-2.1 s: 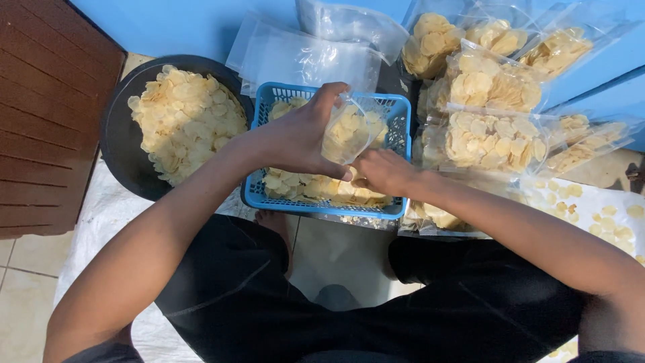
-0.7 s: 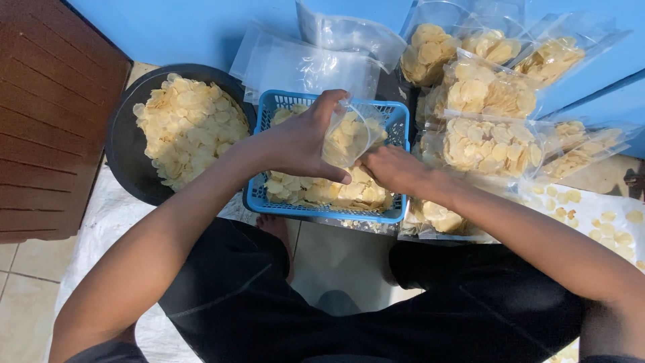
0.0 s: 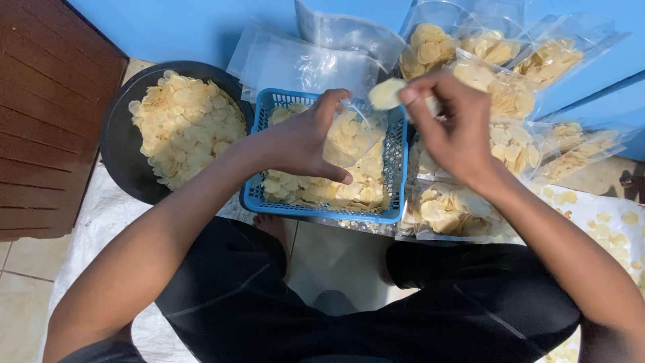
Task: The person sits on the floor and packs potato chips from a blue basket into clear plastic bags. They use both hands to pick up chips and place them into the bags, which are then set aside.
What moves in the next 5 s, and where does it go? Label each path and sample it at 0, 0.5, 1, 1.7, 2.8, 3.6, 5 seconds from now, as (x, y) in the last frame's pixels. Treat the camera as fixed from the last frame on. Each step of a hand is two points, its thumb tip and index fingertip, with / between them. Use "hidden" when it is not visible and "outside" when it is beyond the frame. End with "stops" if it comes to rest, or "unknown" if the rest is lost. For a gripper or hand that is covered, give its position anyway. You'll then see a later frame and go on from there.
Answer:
clear plastic bag with a few chips: (352, 135) (349, 136) (350, 138) (348, 122) (337, 117) (339, 127) (352, 129)
pinch of potato chips: (389, 95) (365, 119) (373, 108) hidden hidden hidden hidden
left hand: (351, 184)/(349, 95) (351, 184)/(349, 94) (353, 183)/(351, 95) (352, 163)/(341, 69) (348, 159)/(333, 64) (343, 176)/(338, 92) (355, 174)/(346, 84)
right hand: (401, 94)/(402, 97) (378, 112)/(381, 110) (382, 112)/(372, 90) (357, 184)/(351, 170) (365, 150)/(371, 126) (378, 153)/(379, 151) (393, 101)/(386, 96)

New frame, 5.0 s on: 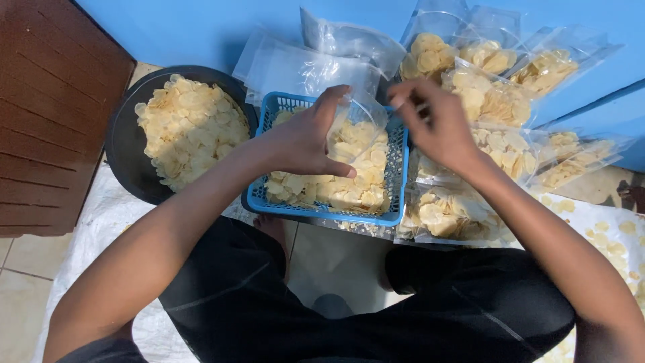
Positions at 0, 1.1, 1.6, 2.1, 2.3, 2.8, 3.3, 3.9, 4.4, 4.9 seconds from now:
clear plastic bag with a few chips: (355, 131) (347, 131) (350, 129) (353, 133) (353, 129) (345, 131) (353, 128) (356, 133) (346, 101) (345, 93)
pinch of potato chips: hidden (377, 151) (398, 91) hidden hidden hidden hidden hidden hidden hidden
left hand: (357, 175)/(349, 88) (352, 175)/(344, 88) (354, 177)/(346, 91) (356, 180)/(351, 94) (356, 177)/(348, 92) (353, 175)/(342, 91) (352, 177)/(345, 95) (357, 181)/(353, 90) (362, 146)/(344, 71) (360, 127)/(336, 52)
right hand: (394, 105)/(388, 101) (374, 149)/(375, 144) (408, 92)/(409, 84) (399, 95)/(397, 83) (384, 136)/(383, 135) (366, 166)/(367, 162) (411, 90)/(412, 92) (399, 101)/(389, 95) (407, 90)/(401, 99) (346, 168)/(361, 128)

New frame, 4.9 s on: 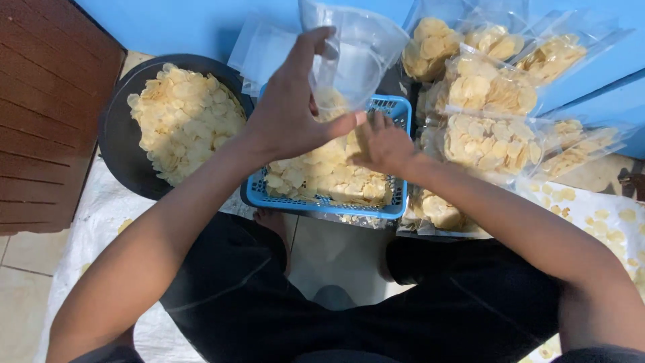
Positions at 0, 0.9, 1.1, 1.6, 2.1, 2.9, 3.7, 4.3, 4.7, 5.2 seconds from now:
clear plastic bag with a few chips: (345, 81) (343, 114) (342, 116) (345, 119) (348, 121) (346, 122) (342, 118) (334, 129) (351, 106) (348, 103)
pinch of potato chips: hidden hidden hidden (379, 137) (398, 77) hidden hidden hidden hidden hidden
left hand: (361, 117)/(335, 37) (350, 155)/(341, 72) (347, 154)/(338, 75) (348, 156)/(339, 75) (348, 167)/(341, 79) (348, 165)/(341, 80) (349, 158)/(339, 77) (340, 160)/(329, 104) (359, 138)/(346, 72) (357, 138)/(336, 65)
right hand: (346, 159)/(360, 117) (390, 140)/(372, 136) (381, 151)/(380, 149) (386, 136)/(387, 135) (409, 78)/(404, 74) (381, 176)/(379, 165) (369, 166)/(380, 166) (379, 107)/(383, 111) (379, 54)/(368, 53) (362, 136)/(365, 134)

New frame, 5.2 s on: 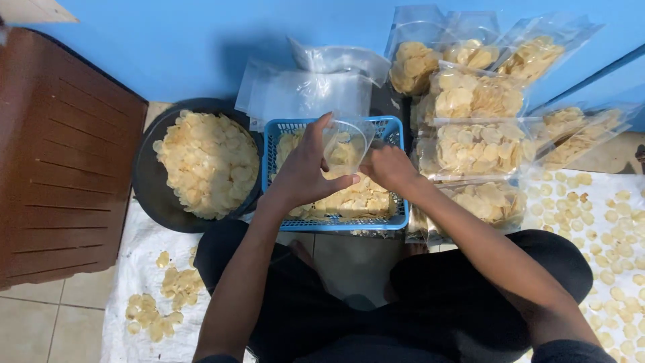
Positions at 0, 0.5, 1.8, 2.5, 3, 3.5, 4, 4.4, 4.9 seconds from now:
clear plastic bag with a few chips: (345, 147) (342, 152) (354, 165) (352, 163) (359, 165) (354, 165) (348, 164) (350, 165) (360, 167)
pinch of potato chips: hidden hidden hidden (382, 163) (391, 144) hidden hidden hidden hidden
left hand: (355, 179)/(331, 114) (352, 183)/(330, 114) (362, 200)/(344, 122) (358, 201)/(340, 123) (363, 201)/(349, 121) (360, 197)/(343, 119) (354, 200)/(337, 123) (355, 202)/(338, 125) (365, 205)/(353, 127)
right hand: (363, 166)/(366, 163) (382, 144)/(382, 146) (379, 195)/(379, 190) (377, 167)/(377, 156) (392, 142)/(395, 126) (377, 188)/(382, 187) (377, 190)/(378, 187) (373, 186)/(375, 186) (382, 154)/(378, 140)

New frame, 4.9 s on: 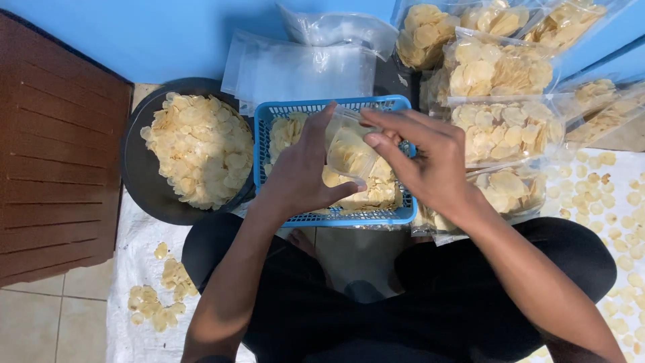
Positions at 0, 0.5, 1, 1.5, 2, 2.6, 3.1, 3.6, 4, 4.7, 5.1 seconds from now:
clear plastic bag with a few chips: (350, 147) (343, 149) (336, 148) (346, 146) (340, 149) (338, 149) (341, 148) (346, 146) (313, 128) (336, 141) (342, 139)
left hand: (360, 188)/(337, 103) (354, 187)/(328, 105) (347, 186)/(320, 103) (354, 184)/(330, 101) (352, 188)/(325, 105) (349, 188)/(320, 106) (352, 185)/(326, 102) (355, 186)/(331, 102) (348, 160)/(289, 84) (350, 174)/(310, 98) (350, 175)/(318, 104)
right hand: (370, 130)/(364, 115) (370, 172)/(377, 170) (381, 144)/(377, 139) (383, 119)/(369, 109) (374, 163)/(376, 163) (379, 160)/(382, 162) (405, 89)/(399, 82) (375, 123)/(357, 110) (401, 103)/(382, 93) (384, 150)/(386, 152) (383, 132)/(382, 134)

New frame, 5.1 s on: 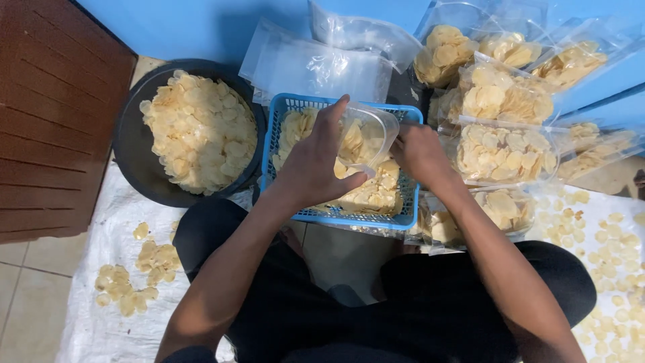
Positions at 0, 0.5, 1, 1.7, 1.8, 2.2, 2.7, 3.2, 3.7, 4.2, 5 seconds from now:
clear plastic bag with a few chips: (365, 138) (365, 138) (354, 124) (338, 126) (341, 126) (356, 139) (362, 146) (367, 144) (326, 119) (289, 97) (350, 134)
pinch of potato chips: hidden hidden hidden (371, 153) (379, 150) (410, 108) (384, 132) hidden hidden hidden hidden
left hand: (365, 175)/(349, 99) (370, 180)/(354, 101) (366, 164)/(335, 83) (355, 157)/(314, 85) (358, 158)/(318, 85) (370, 172)/(338, 97) (374, 184)/(353, 105) (375, 187)/(356, 107) (353, 149)/(293, 75) (316, 124)/(235, 65) (366, 162)/(337, 92)
right hand: (394, 140)/(392, 142) (411, 124)/(413, 105) (415, 104)/(410, 97) (373, 160)/(370, 151) (377, 153)/(376, 147) (418, 103)/(416, 97) (399, 113)/(401, 120) (406, 111)/(391, 111) (369, 163)/(364, 154) (314, 168)/(303, 136) (396, 151)/(383, 141)

